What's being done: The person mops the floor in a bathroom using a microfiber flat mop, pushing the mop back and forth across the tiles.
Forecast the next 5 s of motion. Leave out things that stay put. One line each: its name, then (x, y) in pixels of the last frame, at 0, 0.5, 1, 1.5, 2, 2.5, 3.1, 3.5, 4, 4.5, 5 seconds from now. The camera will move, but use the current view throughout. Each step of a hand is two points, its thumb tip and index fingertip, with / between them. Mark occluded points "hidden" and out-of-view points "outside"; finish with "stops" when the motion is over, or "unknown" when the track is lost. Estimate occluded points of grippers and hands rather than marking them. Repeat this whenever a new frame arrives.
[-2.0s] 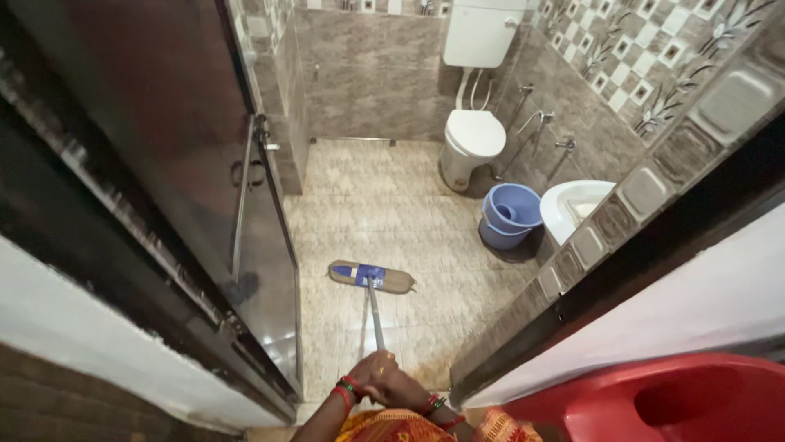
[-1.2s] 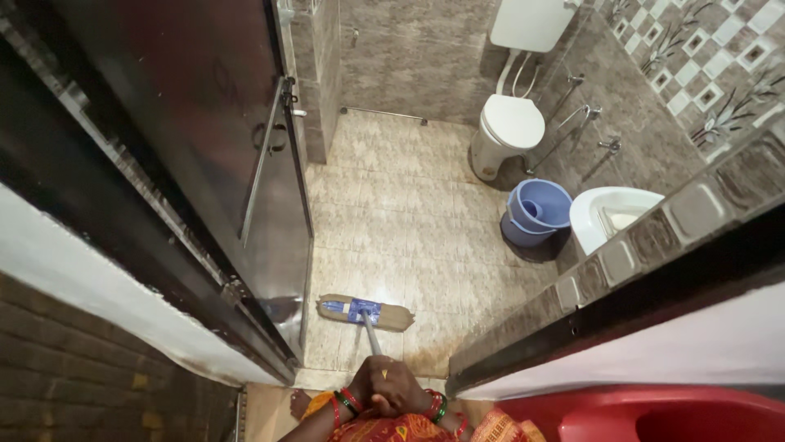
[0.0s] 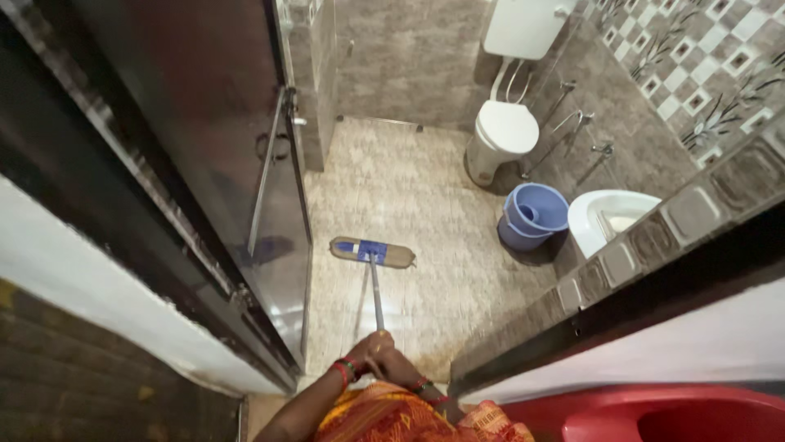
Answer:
blue flat mop with grey handle: (373, 260) (361, 320) (346, 296) (340, 283) (348, 272) (353, 302) (365, 280) (356, 311) (349, 347) (386, 288) (394, 257)
left hand: (396, 338)/(395, 343) (395, 380)/(388, 373) (395, 382)/(390, 374) (383, 364)/(381, 356) (373, 347)/(374, 349) (378, 386)/(371, 373) (373, 392)/(372, 384) (385, 415)/(378, 408) (381, 435)/(380, 431) (396, 386)/(398, 381) (384, 352)/(391, 344)
right hand: (365, 361)/(368, 362) (370, 377)/(378, 381) (369, 388)/(376, 390) (351, 365)/(359, 367) (348, 371)/(351, 368) (347, 383)/(364, 383) (346, 399)/(352, 400) (354, 408)/(361, 421) outside (369, 383)/(372, 387) (363, 365)/(367, 368)

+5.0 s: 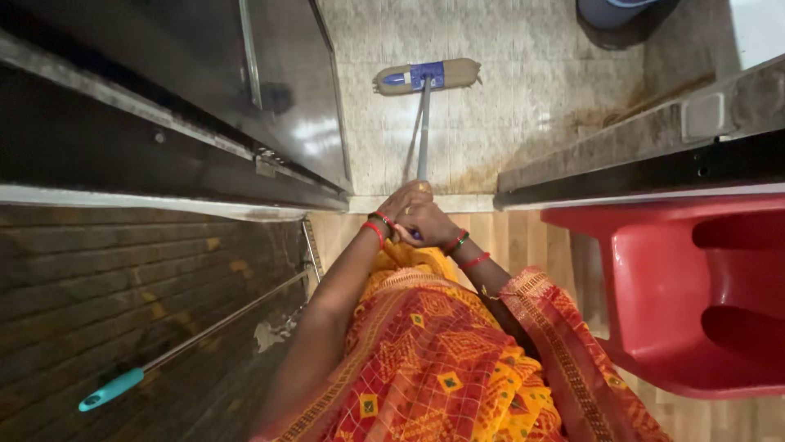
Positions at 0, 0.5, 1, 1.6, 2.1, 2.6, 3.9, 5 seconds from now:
blue flat mop with grey handle: (427, 86) (402, 154) (365, 205) (401, 124) (410, 9) (416, 62) (400, 96) (415, 154)
left hand: (422, 203)/(430, 194) (419, 254)/(416, 244) (409, 293)/(400, 285) (424, 236)/(420, 228) (425, 167)/(429, 158) (421, 188)/(422, 187) (422, 218)/(419, 209) (417, 257)/(426, 232)
right hand: (397, 229)/(402, 231) (383, 268)/(389, 273) (357, 320)/(371, 318) (390, 250)/(402, 248) (407, 173)/(407, 174) (398, 211)/(403, 214) (393, 235)/(403, 235) (397, 268)/(403, 271)

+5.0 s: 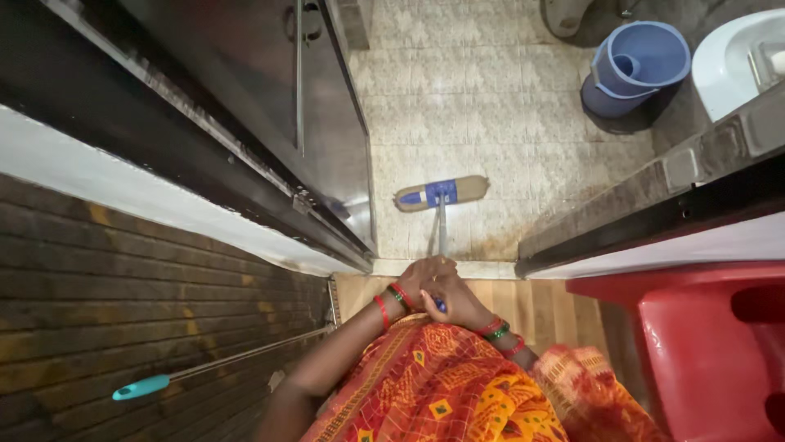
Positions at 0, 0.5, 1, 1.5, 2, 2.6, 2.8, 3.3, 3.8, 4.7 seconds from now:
blue flat mop with grey handle: (442, 200) (449, 182) (470, 118) (462, 145) (431, 245) (449, 199) (460, 171) (476, 125) (441, 195) (443, 187)
left hand: (443, 295)/(451, 272) (450, 288)/(458, 267) (461, 241)/(463, 241) (457, 258)/(460, 252) (464, 331)/(467, 331) (472, 294)/(467, 287) (473, 275)/(474, 269) (451, 248)/(462, 228) (447, 283)/(453, 274) (459, 295)/(462, 292)
right hand: (425, 295)/(431, 299) (436, 281)/(448, 283) (445, 252)/(449, 252) (437, 274)/(439, 275) (433, 332)/(450, 337) (450, 296)/(453, 300) (454, 278)/(460, 283) (441, 263)/(438, 253) (430, 300)/(420, 292) (443, 267)/(434, 261)

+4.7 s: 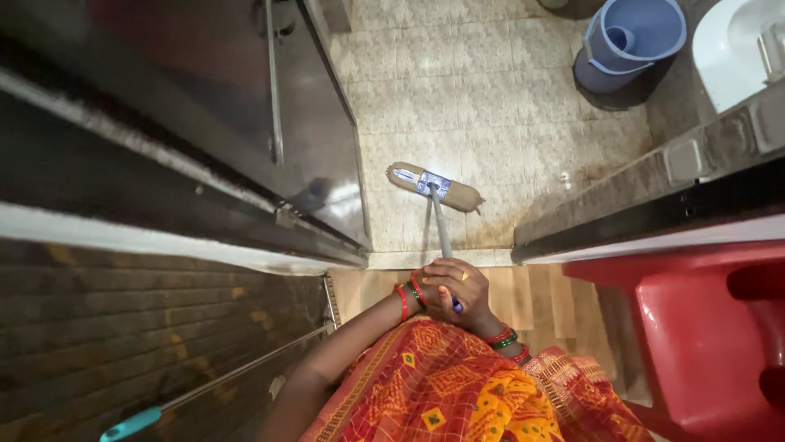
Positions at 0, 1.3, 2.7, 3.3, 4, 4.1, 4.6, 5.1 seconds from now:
blue flat mop with grey handle: (434, 193) (391, 226) (402, 119) (388, 178) (373, 205) (376, 190) (401, 122) (410, 166)
left hand: (456, 302)/(459, 298) (447, 289)/(444, 285) (433, 236)/(436, 221) (426, 271)/(431, 258) (396, 281)/(402, 275) (395, 265)/(401, 259) (407, 248)/(415, 227) (421, 263)/(426, 249)
right hand: (439, 285)/(429, 279) (407, 306)/(401, 299) (412, 241)/(398, 226) (389, 274)/(381, 266) (350, 303)/(342, 300) (350, 292)/(345, 289) (379, 253)/(367, 238) (391, 272)/(388, 256)

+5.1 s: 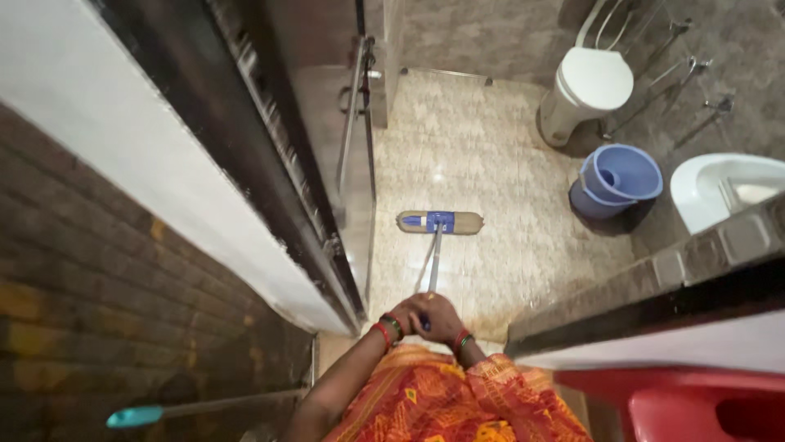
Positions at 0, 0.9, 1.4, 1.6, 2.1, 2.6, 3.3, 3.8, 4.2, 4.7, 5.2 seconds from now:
blue flat mop with grey handle: (440, 230) (446, 261) (459, 210) (459, 209) (461, 240) (444, 205) (443, 184) (449, 244) (450, 232) (453, 199) (454, 205)
left hand: (435, 319)/(441, 307) (465, 345)/(470, 332) (456, 314)/(461, 297) (463, 316)/(465, 295) (471, 337)/(476, 325) (474, 306)/(476, 296) (464, 308)/(474, 296) (466, 330)/(470, 320) (472, 334)/(476, 322) (458, 314)/(464, 303) (462, 327)/(470, 319)
right hand: (411, 317)/(409, 302) (450, 323)/(453, 328) (439, 321)/(433, 301) (439, 327)/(433, 310) (462, 307)/(463, 308) (452, 281)/(449, 277) (444, 285)/(438, 278) (449, 298)/(449, 300) (462, 295)/(459, 297) (446, 294)/(439, 278) (444, 318)/(441, 303)

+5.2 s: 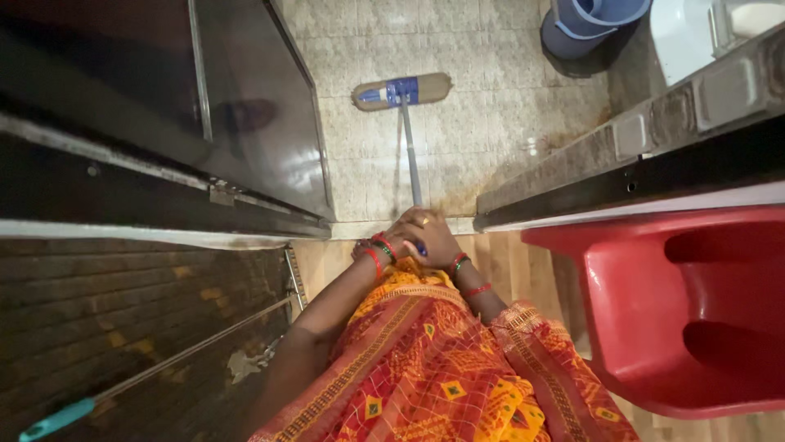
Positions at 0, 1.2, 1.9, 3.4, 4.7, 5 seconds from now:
blue flat mop with grey handle: (404, 101) (407, 143) (404, 114) (410, 116) (408, 124) (406, 115)
left hand: (430, 237)/(438, 227) (441, 262)/(448, 254) (414, 252)/(421, 240) (432, 231)/(438, 208) (436, 248)/(446, 224) (432, 237)/(433, 216)
right hand: (404, 245)/(399, 229) (422, 265)/(415, 263) (412, 256)/(396, 241) (420, 239)/(414, 229) (422, 241)/(410, 226) (413, 244)/(407, 224)

